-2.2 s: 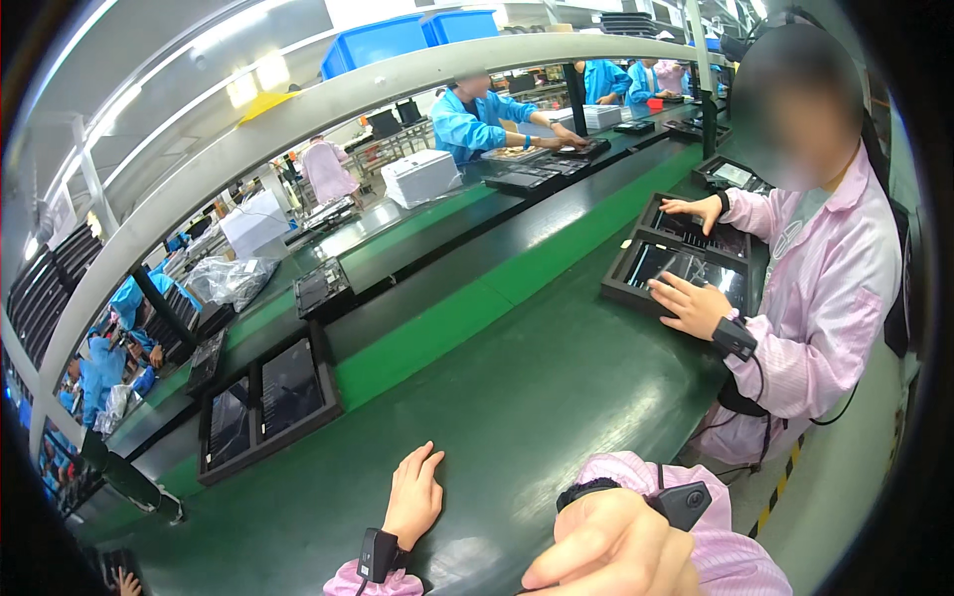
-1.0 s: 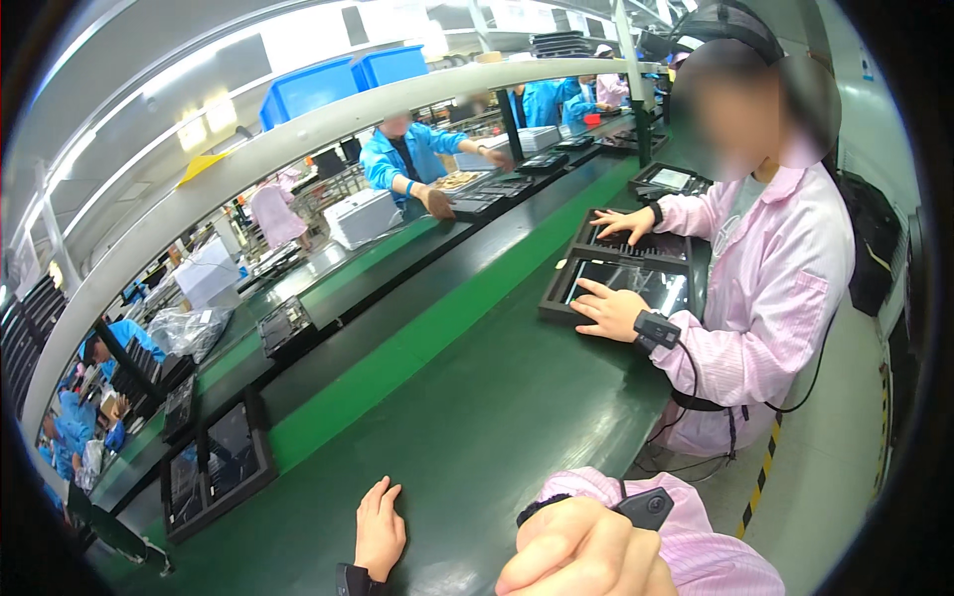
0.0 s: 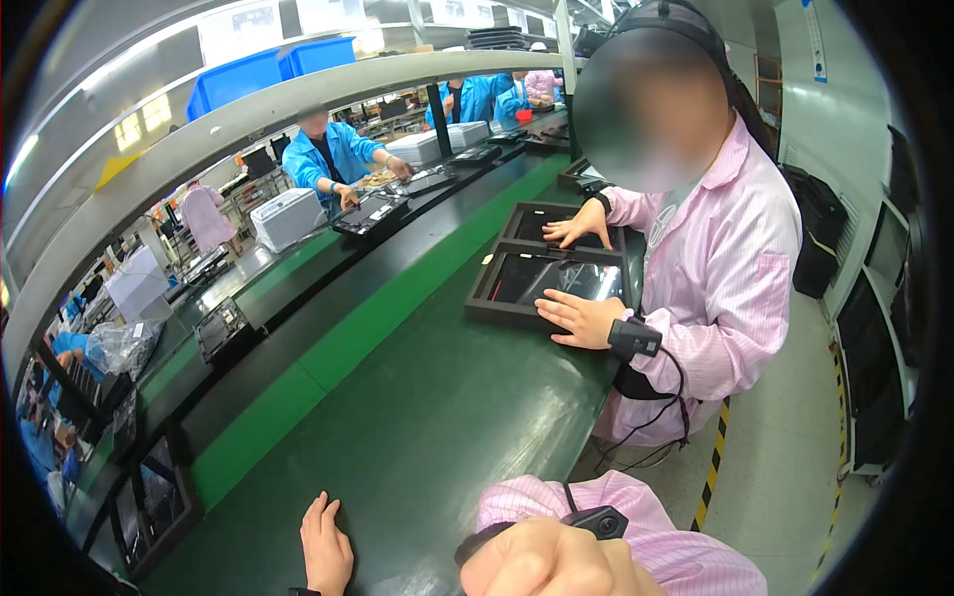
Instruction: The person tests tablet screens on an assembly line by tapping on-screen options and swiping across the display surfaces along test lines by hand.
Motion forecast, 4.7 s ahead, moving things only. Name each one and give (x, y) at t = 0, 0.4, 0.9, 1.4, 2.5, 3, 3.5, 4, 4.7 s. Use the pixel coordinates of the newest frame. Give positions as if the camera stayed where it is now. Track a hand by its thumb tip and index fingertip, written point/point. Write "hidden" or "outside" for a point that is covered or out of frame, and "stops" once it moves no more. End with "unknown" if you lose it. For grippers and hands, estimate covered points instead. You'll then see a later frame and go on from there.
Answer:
black foam tray with two tablets: (555, 264) (555, 264) (555, 264) (555, 264) (555, 264) (555, 264) (555, 264) (449, 385) (374, 475)

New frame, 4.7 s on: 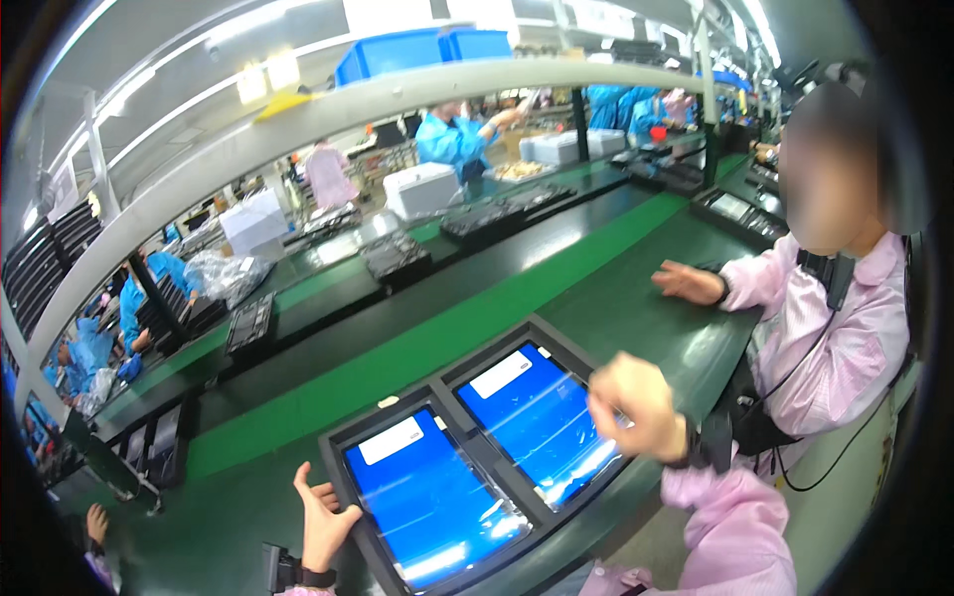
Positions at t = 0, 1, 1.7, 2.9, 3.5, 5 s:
black foam tray with two tablets: (470, 451) (453, 471) stops
left hand: (356, 509)/(303, 464) (375, 475)/(382, 443) (370, 466)/(375, 439) (366, 574)/(314, 532) (327, 514)/(325, 490) outside/(427, 593)
right hand: (596, 407)/(600, 405) (530, 381)/(518, 374) (524, 384)/(513, 381) (565, 493)/(534, 479) (512, 419)/(495, 411) (571, 524)/(572, 506)

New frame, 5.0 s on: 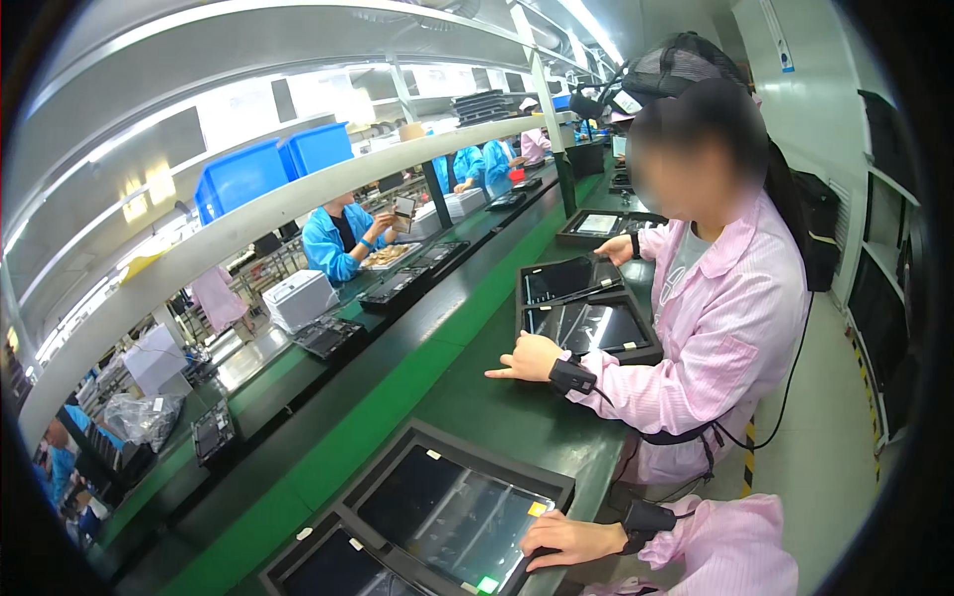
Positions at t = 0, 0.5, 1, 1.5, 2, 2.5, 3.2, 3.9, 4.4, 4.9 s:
left hand: outside outside outside outside outside/(343, 588) outside/(324, 532) outside outside outside outside
right hand: (529, 571)/(522, 556) (457, 562)/(454, 539) (534, 575)/(524, 558) (621, 478)/(613, 462) (625, 495)/(611, 483) (616, 544)/(595, 536) (476, 569)/(469, 563) (482, 565)/(473, 558) (519, 535)/(510, 522) (520, 569)/(500, 560)

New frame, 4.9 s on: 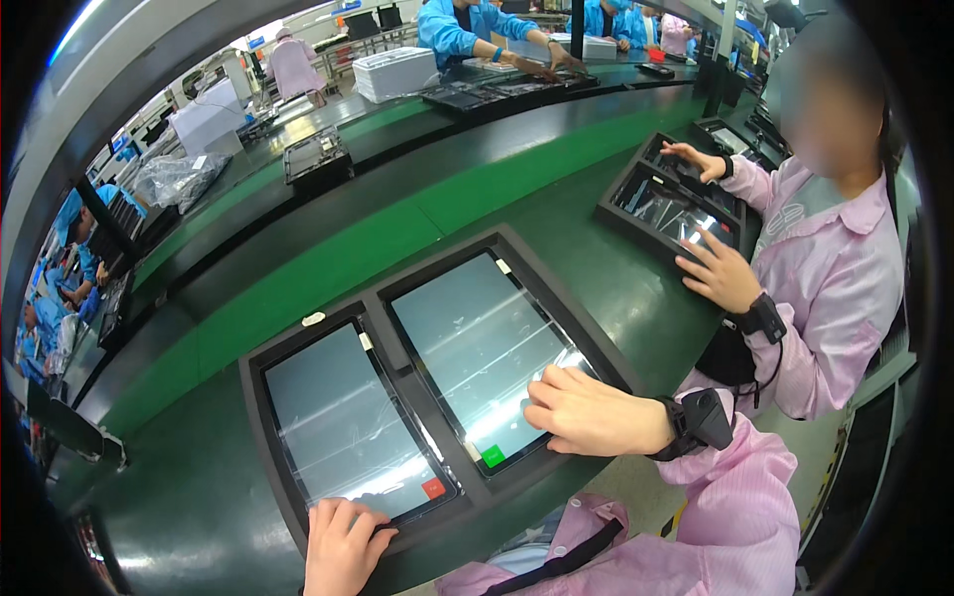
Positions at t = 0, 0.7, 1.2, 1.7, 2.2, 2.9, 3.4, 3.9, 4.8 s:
left hand: (392, 535)/(379, 524) (381, 534)/(374, 519) (388, 538)/(379, 526) (372, 544)/(374, 528) (260, 491)/(250, 489) (422, 502)/(385, 458) (438, 435)/(413, 396) (483, 462)/(468, 412) (336, 536)/(263, 500)
right hand: (557, 440)/(545, 421) (504, 413)/(505, 407) (473, 429)/(448, 415) (498, 399)/(481, 395) (510, 392)/(494, 391) (504, 405)/(483, 400) (618, 356)/(616, 337) (611, 357)/(606, 340) (543, 475)/(520, 469)

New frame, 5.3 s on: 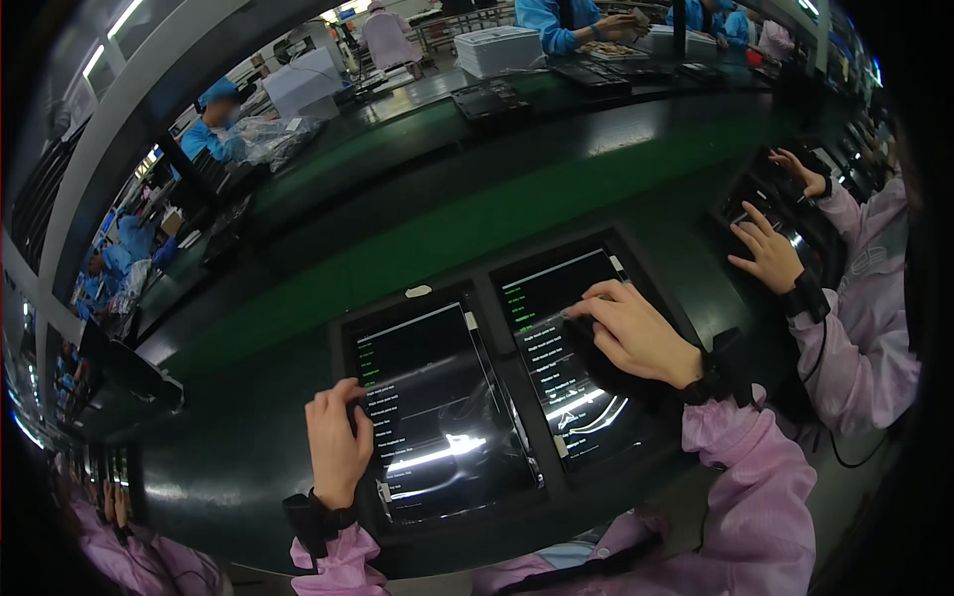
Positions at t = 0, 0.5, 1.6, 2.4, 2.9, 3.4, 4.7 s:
left hand: (354, 410)/(349, 378) (359, 415)/(361, 384) (364, 386)/(359, 340) (476, 514)/(500, 464) (478, 516)/(504, 468) (410, 348)/(418, 306) (390, 513)/(395, 473)
right hand: (599, 330)/(578, 312) (608, 329)/(590, 314) (542, 303)/(519, 296) (668, 394)/(643, 377) (698, 421)/(673, 398) (624, 270)/(608, 253) (607, 458)/(579, 430)

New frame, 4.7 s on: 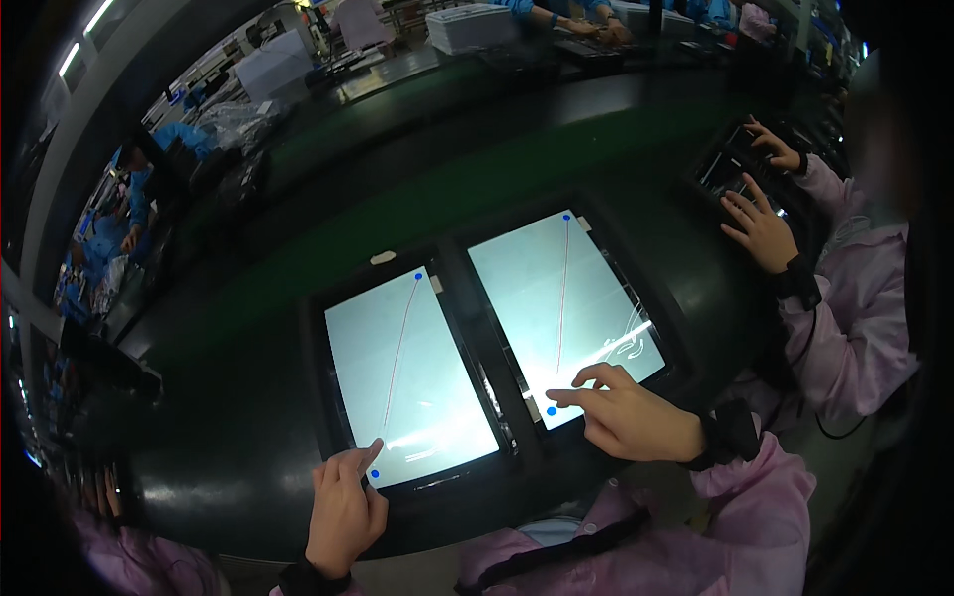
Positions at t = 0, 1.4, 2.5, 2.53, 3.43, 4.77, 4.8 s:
black foam tray with two tablets: (484, 350) (469, 319) (418, 122) stops
black foam tray with two tablets: (757, 186) (757, 186) (757, 186) (757, 186) (712, 261) (539, 343) (539, 343)
left hand: (369, 490)/(370, 447) (379, 503)/(360, 498) (430, 327)/(430, 298) (430, 327)/(430, 298) (544, 360)/(554, 347) (439, 329)/(457, 297) (439, 328)/(457, 296)
right hand: (589, 423)/(558, 394) (629, 416)/(643, 411) (525, 348)/(507, 312) (531, 370)/(510, 333) (627, 460)/(607, 428) (639, 254)/(622, 234) (637, 255)/(620, 235)

